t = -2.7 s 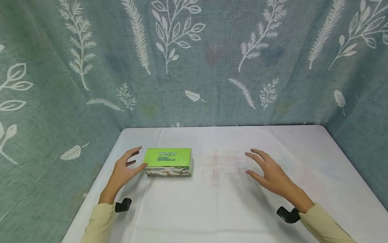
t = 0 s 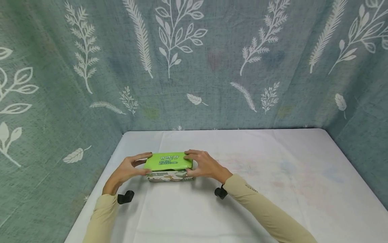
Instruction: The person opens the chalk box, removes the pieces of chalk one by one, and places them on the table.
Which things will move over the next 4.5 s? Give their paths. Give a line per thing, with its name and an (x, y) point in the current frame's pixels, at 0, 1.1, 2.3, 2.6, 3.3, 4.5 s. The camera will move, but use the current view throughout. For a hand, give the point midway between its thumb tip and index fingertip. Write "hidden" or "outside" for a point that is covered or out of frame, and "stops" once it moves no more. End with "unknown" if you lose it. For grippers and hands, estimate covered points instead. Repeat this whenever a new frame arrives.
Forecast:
left hand: (144, 163) (146, 161) (147, 160) (148, 159) (132, 155) (150, 160)
right hand: (178, 164) (177, 162) (179, 156) (176, 156) (179, 153) (188, 160)

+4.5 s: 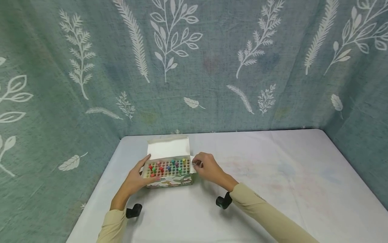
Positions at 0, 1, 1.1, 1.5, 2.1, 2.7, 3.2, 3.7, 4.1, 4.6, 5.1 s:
yellow chalk stick: (184, 161) (184, 159) (184, 159) (185, 158) (191, 147) (205, 142) (211, 145) (216, 152) (215, 156) stops
right hand: (185, 164) (174, 161) (174, 160) (174, 153) (187, 143) (203, 138) (210, 142) (211, 150) (211, 154) (211, 154) (211, 148)

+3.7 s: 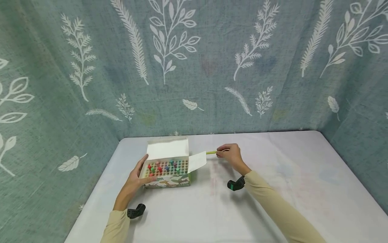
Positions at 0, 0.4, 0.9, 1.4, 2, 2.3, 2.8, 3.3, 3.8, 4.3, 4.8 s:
mint green chalk stick: (178, 170) (178, 170) (178, 170) (178, 170) (178, 170) (178, 170) (178, 170) hidden hidden hidden (176, 161)
right hand: (210, 151) (209, 155) (209, 155) (209, 149) (198, 144) (189, 146) (170, 158) (164, 168) (163, 172) (165, 170) (163, 157)

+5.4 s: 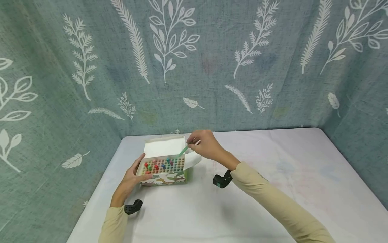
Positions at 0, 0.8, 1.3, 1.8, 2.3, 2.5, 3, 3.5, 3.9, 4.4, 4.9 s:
mint green chalk stick: (184, 150) (194, 144) (200, 140) (205, 144) (212, 147) (212, 151) (209, 158) stops
right hand: (181, 145) (195, 141) (202, 139) (208, 143) (214, 147) (214, 151) (209, 158) (209, 159) (210, 158) (204, 148) (190, 146)

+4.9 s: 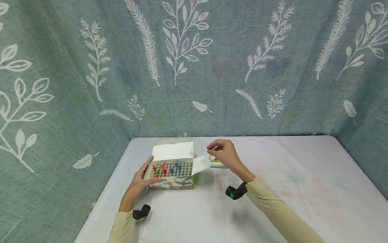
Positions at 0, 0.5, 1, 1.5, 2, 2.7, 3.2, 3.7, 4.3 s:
purple chalk stick: (179, 167) (179, 167) (179, 167) (178, 168) (178, 168) (179, 160) (188, 153) (197, 151) (207, 153)
right hand: (200, 150) (185, 153) (171, 163) (171, 168) (175, 167) (173, 154) (183, 149) (196, 147) (207, 149)

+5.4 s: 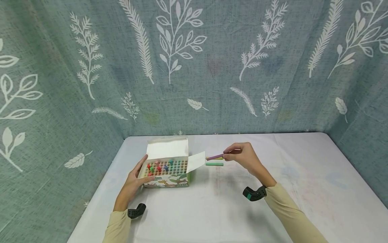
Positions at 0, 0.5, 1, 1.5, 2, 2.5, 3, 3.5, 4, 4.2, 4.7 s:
purple chalk stick: (215, 157) (215, 162) (215, 167) (214, 171) stops
right hand: (216, 154) (215, 160) (214, 166) (213, 169) (212, 169) (211, 169) (205, 157) (193, 153) (180, 154) (174, 156) (164, 160)

